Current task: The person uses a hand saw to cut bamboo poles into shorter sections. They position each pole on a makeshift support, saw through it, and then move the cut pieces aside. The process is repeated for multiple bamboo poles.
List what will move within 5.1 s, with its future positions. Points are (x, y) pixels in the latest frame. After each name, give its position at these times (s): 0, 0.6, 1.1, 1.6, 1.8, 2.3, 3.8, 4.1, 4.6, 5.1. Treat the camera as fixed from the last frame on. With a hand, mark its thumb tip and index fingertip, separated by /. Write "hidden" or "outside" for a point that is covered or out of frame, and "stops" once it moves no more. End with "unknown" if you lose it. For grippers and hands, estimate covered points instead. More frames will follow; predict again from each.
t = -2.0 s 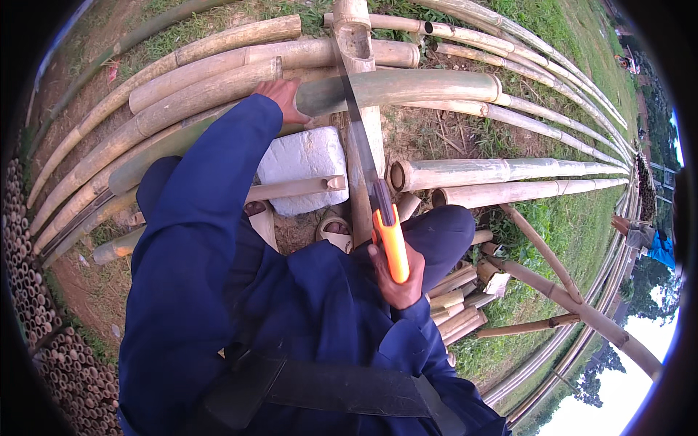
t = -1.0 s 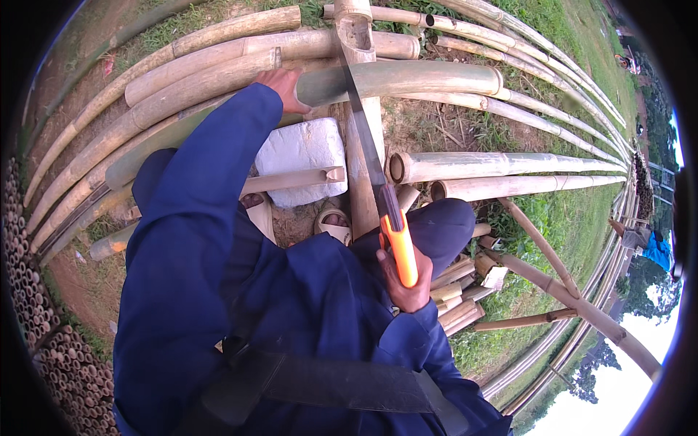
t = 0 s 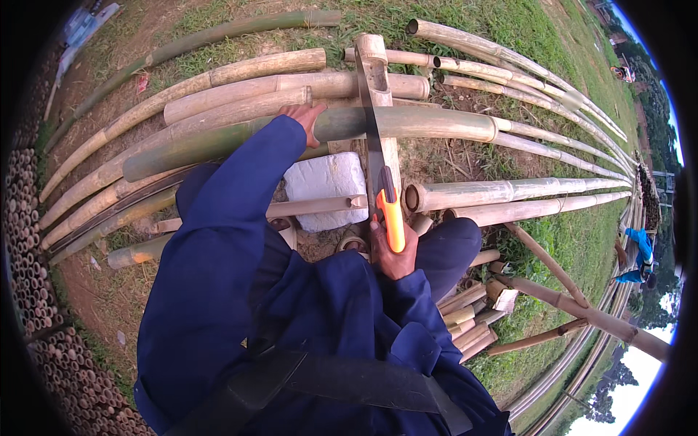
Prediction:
hand saw with orange handle: (385, 177) (402, 227) (399, 231) (389, 219) (375, 143) (374, 144) (374, 139) (392, 219) (372, 132) (371, 138)
right hand: (373, 227)/(376, 223) (396, 273)/(401, 261) (392, 267)/(395, 253) (385, 259)/(388, 242) (367, 198)/(373, 191) (368, 198)/(374, 193) (364, 180)/(372, 172) (386, 255)/(392, 241) (365, 175)/(373, 169) (357, 181)/(367, 179)

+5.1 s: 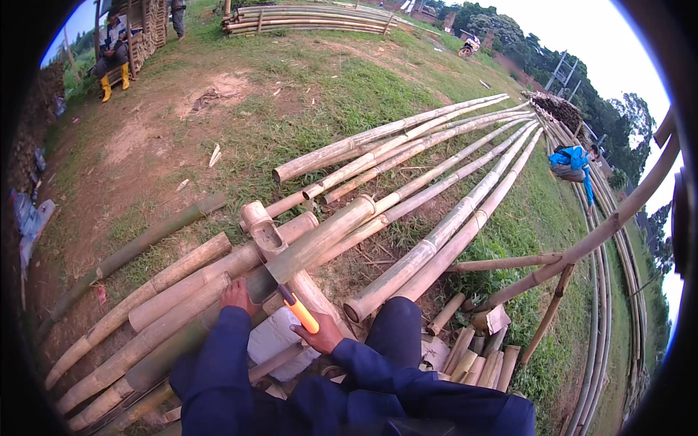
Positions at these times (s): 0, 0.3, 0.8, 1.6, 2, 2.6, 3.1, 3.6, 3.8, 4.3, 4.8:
hand saw with orange handle: (284, 291) (278, 293) (275, 289) (281, 298) (281, 298) (323, 329) (288, 286) (288, 287) (307, 313) (309, 309) (316, 316)
right hand: (291, 328)/(300, 322) (289, 329)/(292, 316) (282, 321)/(286, 314) (293, 331)/(296, 323) (294, 331)/(297, 324) (339, 365)/(339, 357) (309, 326)/(313, 323) (309, 324)/(315, 324) (323, 347)/(325, 340) (327, 344)/(329, 340) (334, 349)/(335, 343)

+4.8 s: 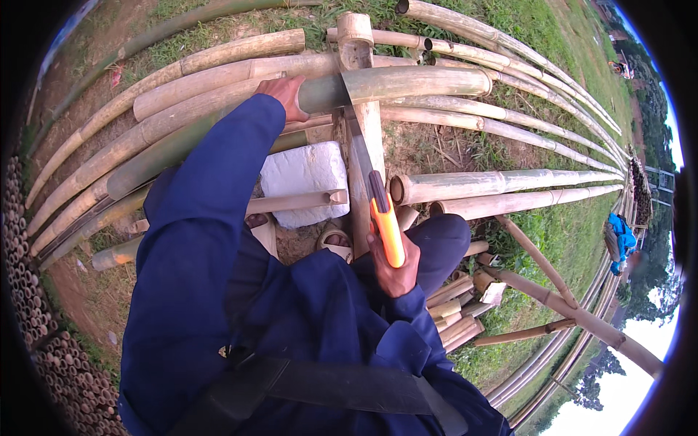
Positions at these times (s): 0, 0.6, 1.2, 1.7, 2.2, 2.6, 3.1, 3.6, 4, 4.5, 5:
hand saw with orange handle: (375, 181) (368, 142) (367, 164) (366, 160) (371, 148) (383, 202) (384, 200) (383, 201) (370, 149) (363, 163) (362, 182)
thick green bamboo pole: (316, 94) (317, 89) (314, 105) (322, 104) (326, 97) (322, 93) (323, 91) (324, 100) (322, 98) (320, 102) (321, 114)
left hand: (302, 116)/(301, 81) (300, 111)/(305, 72) (289, 125)/(302, 87) (310, 123)/(313, 87) (315, 119)/(313, 86) (310, 113)/(309, 80) (311, 114)/(308, 80) (314, 122)/(313, 88) (306, 124)/(310, 88) (305, 125)/(310, 92) (307, 132)/(309, 101)
right hand: (371, 232)/(376, 225) (364, 190)/(368, 181) (359, 213)/(364, 204) (360, 211)/(365, 206) (370, 208)/(374, 204) (379, 245)/(383, 235) (380, 248)/(385, 233) (379, 244)/(384, 230) (364, 205)/(367, 200) (355, 218)/(361, 205) (353, 230)/(357, 220)

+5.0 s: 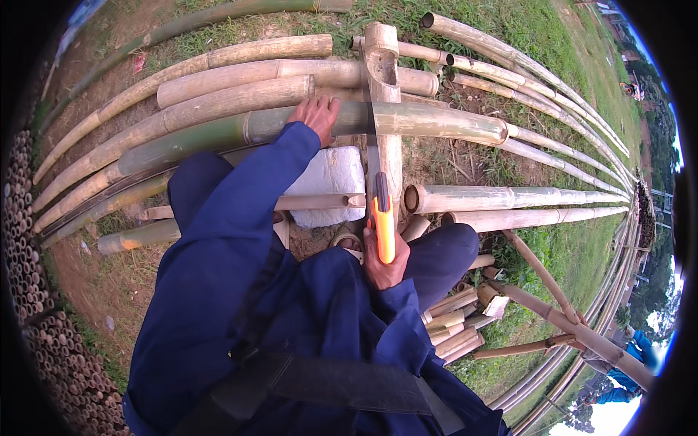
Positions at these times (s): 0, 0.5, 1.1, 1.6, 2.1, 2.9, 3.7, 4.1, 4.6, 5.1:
hand saw with orange handle: (381, 183) (454, 205) (401, 172) (391, 177) (391, 200) (392, 193) (386, 203) (386, 196) (385, 209) (388, 213)
thick green bamboo pole: (341, 118) (343, 111) (336, 99) stops
left hand: (327, 133)/(331, 104) (324, 126)/(330, 94) (326, 116)/(325, 82) stops
right hand: (370, 228)/(374, 220) (435, 279)/(448, 257) (398, 231)/(404, 213) (385, 230)/(390, 216) (382, 244)/(384, 237) (387, 243)/(390, 231) (378, 249)/(380, 239) (378, 239)/(379, 228) (377, 244)/(379, 230) (380, 247)/(382, 233)

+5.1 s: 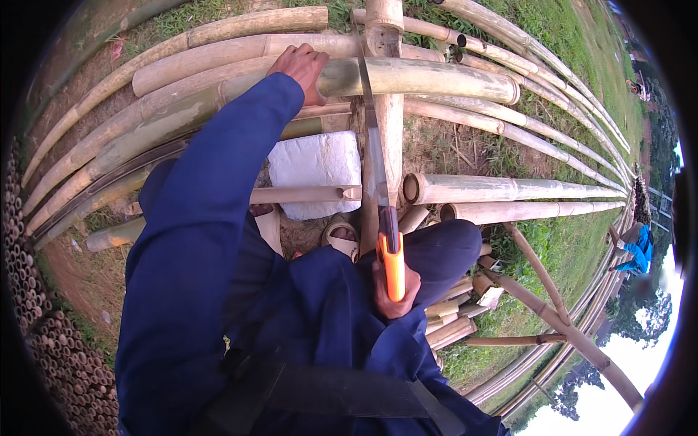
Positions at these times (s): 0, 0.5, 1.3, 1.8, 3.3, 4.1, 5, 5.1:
hand saw with orange handle: (388, 215) (391, 215) (384, 115) (386, 106) (394, 134) (401, 215) (384, 139) (393, 220)
thick green bamboo pole: (333, 77) (335, 78) (339, 75) (340, 75) (337, 83) (337, 83) (340, 90) (335, 87)
left hand: (321, 97)/(324, 60) (321, 96)/(324, 60) (326, 95)/(328, 60) (325, 93)/(327, 57) (325, 101)/(329, 66) (326, 103)/(326, 69) (328, 104)/(329, 75) (326, 108)/(324, 77)
right hand: (378, 252)/(381, 236) (379, 251)/(382, 233) (373, 179)/(375, 179) (376, 175)/(377, 174) (387, 203)/(391, 194) (392, 265)/(398, 249) (373, 197)/(377, 195) (380, 266)/(386, 248)

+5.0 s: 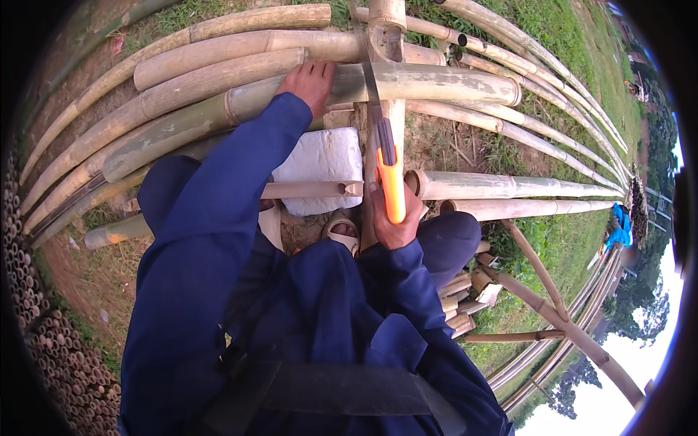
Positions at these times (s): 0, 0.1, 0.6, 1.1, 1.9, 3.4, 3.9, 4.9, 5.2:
hand saw with orange handle: (384, 131) (394, 210) (392, 195) (398, 196) (387, 109) (400, 164) (404, 153) (417, 175) (408, 177)
thick green bamboo pole: (338, 84) (333, 80) (334, 74) (333, 72) (332, 62) (332, 64) (336, 68) (346, 91) (345, 94)
left hand: (327, 98)/(327, 69) (324, 101)/(322, 71) (322, 93)/(321, 62) (322, 93)/(326, 54) (323, 86)/(323, 46) (323, 81)/(321, 46) (322, 84)/(325, 51) (338, 115)/(342, 71) (337, 117)/(332, 77)
right hand: (374, 187)/(378, 185) (382, 256)/(387, 238) (382, 241)/(388, 222) (389, 246)/(393, 235) (383, 182)/(386, 175) (396, 219)/(401, 200) (403, 220)/(408, 203) (406, 237)/(411, 231) (399, 237)/(405, 226)

